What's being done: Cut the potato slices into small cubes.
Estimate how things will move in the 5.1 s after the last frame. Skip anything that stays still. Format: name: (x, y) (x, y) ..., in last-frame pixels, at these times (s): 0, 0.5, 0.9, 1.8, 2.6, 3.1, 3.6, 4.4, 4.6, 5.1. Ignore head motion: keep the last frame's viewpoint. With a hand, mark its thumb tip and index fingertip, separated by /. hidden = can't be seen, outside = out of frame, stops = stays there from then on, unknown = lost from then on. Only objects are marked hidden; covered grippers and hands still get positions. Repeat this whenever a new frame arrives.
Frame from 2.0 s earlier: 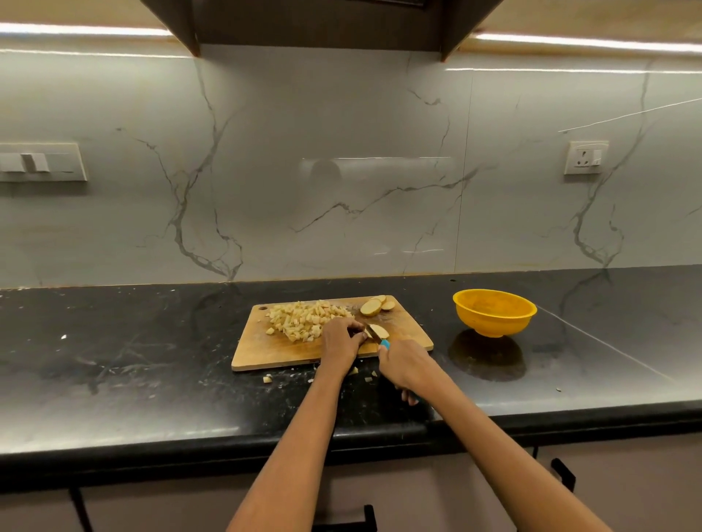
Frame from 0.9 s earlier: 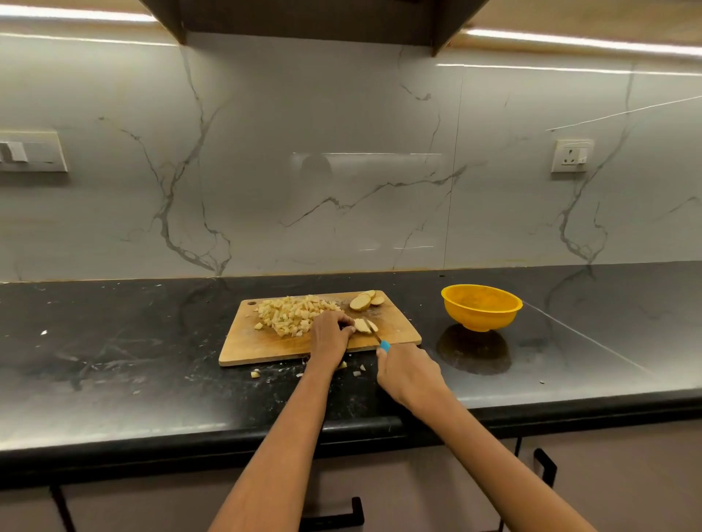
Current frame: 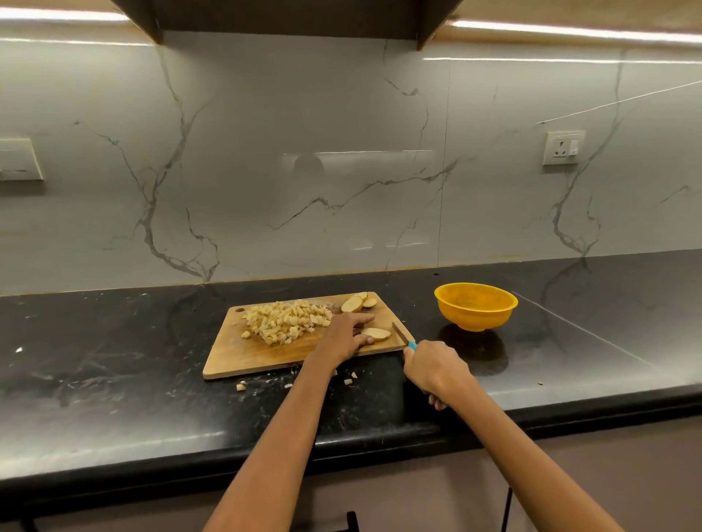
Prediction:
blue-handled knife: (412, 346) (391, 337) (386, 343) (385, 345) (384, 351) (379, 348) (377, 353) (376, 346) (372, 341) (374, 334)
partly cut potato slice: (375, 333) (363, 331) (365, 332) (365, 333) (368, 334) (369, 334) (370, 335) (369, 334) (366, 334) (358, 331)
left hand: (370, 336)/(370, 311) (361, 331)/(357, 321) (362, 331)/(361, 326) (362, 332)/(357, 324) (360, 332)/(354, 322) (358, 332)/(354, 321) (360, 332)/(355, 325) (352, 333)/(349, 324) (355, 335)/(351, 328) (348, 330)/(344, 317)
right hand: (406, 346)/(420, 360) (386, 339)/(400, 362) (383, 346)/(397, 372) (381, 346)/(396, 373) (383, 355)/(393, 361) (377, 350)/(384, 368) (376, 359)/(383, 364) (373, 349)/(384, 372) (369, 342)/(380, 354) (374, 337)/(379, 344)

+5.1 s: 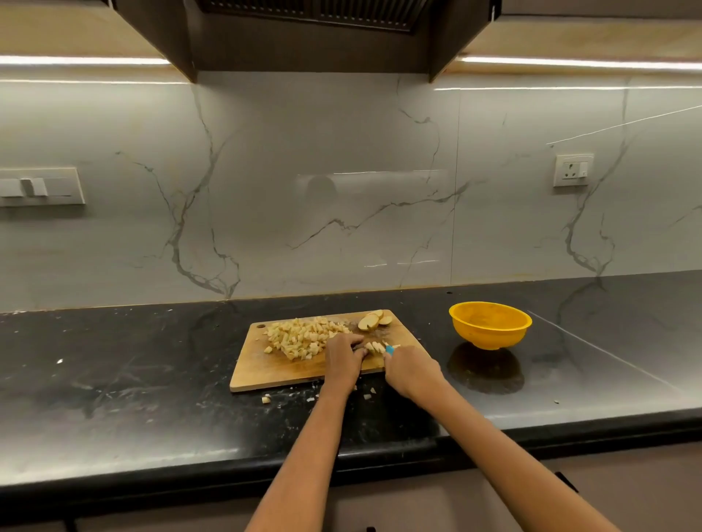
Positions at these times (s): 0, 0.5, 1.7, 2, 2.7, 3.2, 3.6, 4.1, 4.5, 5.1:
blue-handled knife: (391, 350) (381, 357) (391, 298) (400, 292) (405, 292) (407, 291) (408, 292) (410, 339) (413, 355) (408, 360)
partly cut potato slice: (375, 348) (365, 350) (345, 341) hidden hidden hidden hidden hidden hidden hidden
large oval potato slice: (369, 321) (369, 321) (369, 321) (369, 321) (371, 321) (371, 323) (376, 331) (382, 348) stops
left hand: (365, 346)/(361, 333) (343, 349)/(335, 331) (335, 326)/(340, 322) (371, 345)/(363, 340) (371, 311)/(362, 303) (381, 328)/(371, 303) (392, 344)/(378, 322) (386, 351)/(374, 336) stops
right hand: (392, 353)/(396, 360) (382, 368)/(383, 384) (387, 301)/(386, 322) (396, 294)/(392, 313) (403, 292)/(403, 310) (404, 290)/(405, 310) (405, 294)/(405, 310) (405, 336)/(409, 360) (409, 352)/(421, 379) (406, 363)/(415, 371)

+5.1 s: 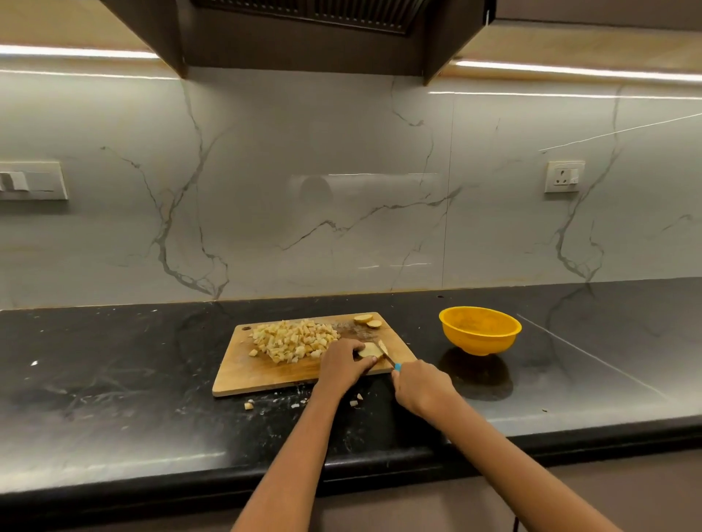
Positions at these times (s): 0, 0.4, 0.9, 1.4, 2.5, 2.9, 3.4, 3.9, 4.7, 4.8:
blue-handled knife: (397, 366) (398, 362) (387, 355) (399, 372) (390, 373) (392, 366) (380, 360) (389, 368) (369, 357) (373, 363)
left hand: (376, 354)/(362, 341) (372, 354)/(361, 341) (373, 356)/(362, 344) (371, 355)/(361, 342) (370, 354)/(360, 343) (363, 352)/(358, 343) stops
right hand: (394, 369)/(404, 378) (393, 361)/(404, 381) (386, 362)/(398, 385) (397, 376)/(408, 383) (393, 383)/(397, 383) (386, 367)/(398, 387) (381, 367)/(386, 377) (389, 373)/(398, 379) (372, 368)/(376, 374) (376, 375)/(380, 376)

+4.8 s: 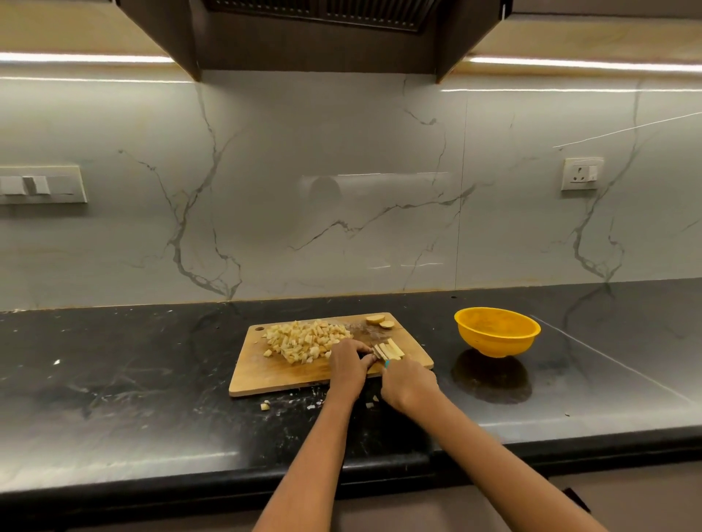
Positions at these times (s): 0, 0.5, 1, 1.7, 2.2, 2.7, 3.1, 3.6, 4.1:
blue-handled knife: (387, 363) (423, 348) (426, 348) (420, 355) (413, 362) (414, 361) (410, 354) (422, 378) (411, 364)
left hand: (373, 351)/(371, 346) (369, 355)/(381, 327) (392, 361)/(386, 348) (388, 356)/(388, 342) (386, 355)/(381, 341) (389, 352)/(386, 351) (390, 353)/(386, 345) (390, 353)/(383, 341) (389, 352)/(381, 339)
right hand: (391, 376)/(395, 377) (418, 345)/(428, 354) (420, 346)/(429, 358) (417, 356)/(427, 366) (416, 368)/(420, 372) (411, 359)/(420, 380) (411, 362)/(423, 386) (421, 384)/(431, 390) (407, 366)/(419, 381)

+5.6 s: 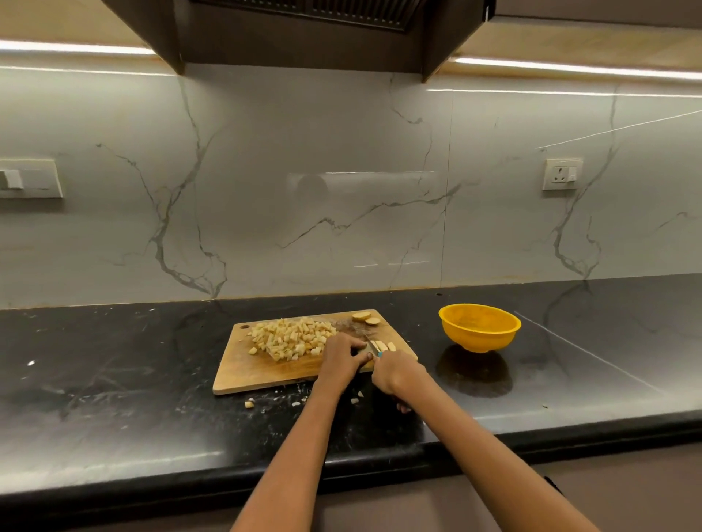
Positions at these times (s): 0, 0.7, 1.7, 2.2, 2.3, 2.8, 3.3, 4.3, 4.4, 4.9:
blue-handled knife: (381, 355) (387, 363) (384, 364) (376, 361) (378, 365) (412, 360) (366, 353) (368, 312) (378, 302) (384, 294)
large oval potato slice: (381, 348) (380, 350) (377, 349) (378, 349) (378, 350) (374, 350) (345, 347) (331, 335) stops
left hand: (370, 352)/(365, 340) (366, 351)/(360, 339) (361, 352)/(356, 341) (361, 350)/(358, 343) (362, 349)/(359, 343) (353, 350)/(347, 336) (355, 356)/(341, 351) (347, 344)/(341, 330) (337, 332)/(334, 323) (329, 345)/(325, 328)
right hand: (384, 368)/(388, 373) (383, 365)/(395, 380) (382, 364)/(389, 378) (377, 374)/(384, 385) (378, 374)/(385, 380) (407, 365)/(419, 375) (367, 360)/(366, 383) (364, 314)/(365, 333) (373, 303)/(371, 321) (378, 295)/(381, 301)

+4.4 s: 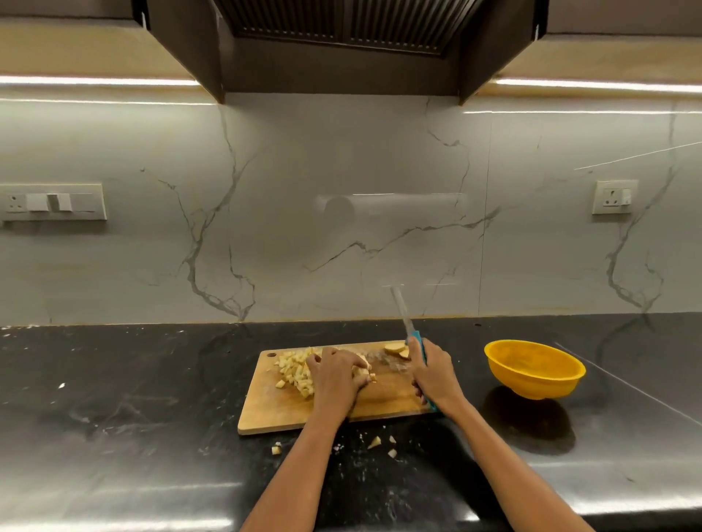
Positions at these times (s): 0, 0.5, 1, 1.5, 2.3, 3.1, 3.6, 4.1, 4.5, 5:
blue-handled knife: (416, 336) (421, 327) (441, 323) (430, 316) (434, 356) (423, 386) (431, 407) (429, 396) (422, 392) (431, 412)
small potato slice: (395, 348) (395, 348) (395, 348) (395, 346) (399, 381) stops
left hand: (370, 367)/(367, 356) (361, 382)/(357, 361) (386, 336)/(378, 339) (401, 348)/(392, 332) (408, 389)/(395, 370) (405, 387)/(399, 392) (404, 382)/(394, 373) stops
right hand: (410, 337)/(409, 357) (415, 328)/(417, 333) (431, 327)/(434, 343) (423, 321)/(427, 334) (429, 356)/(429, 375) (421, 396)/(431, 413) (433, 415)/(441, 418) (423, 396)/(432, 410) (422, 397)/(430, 414) (433, 424)/(443, 423)

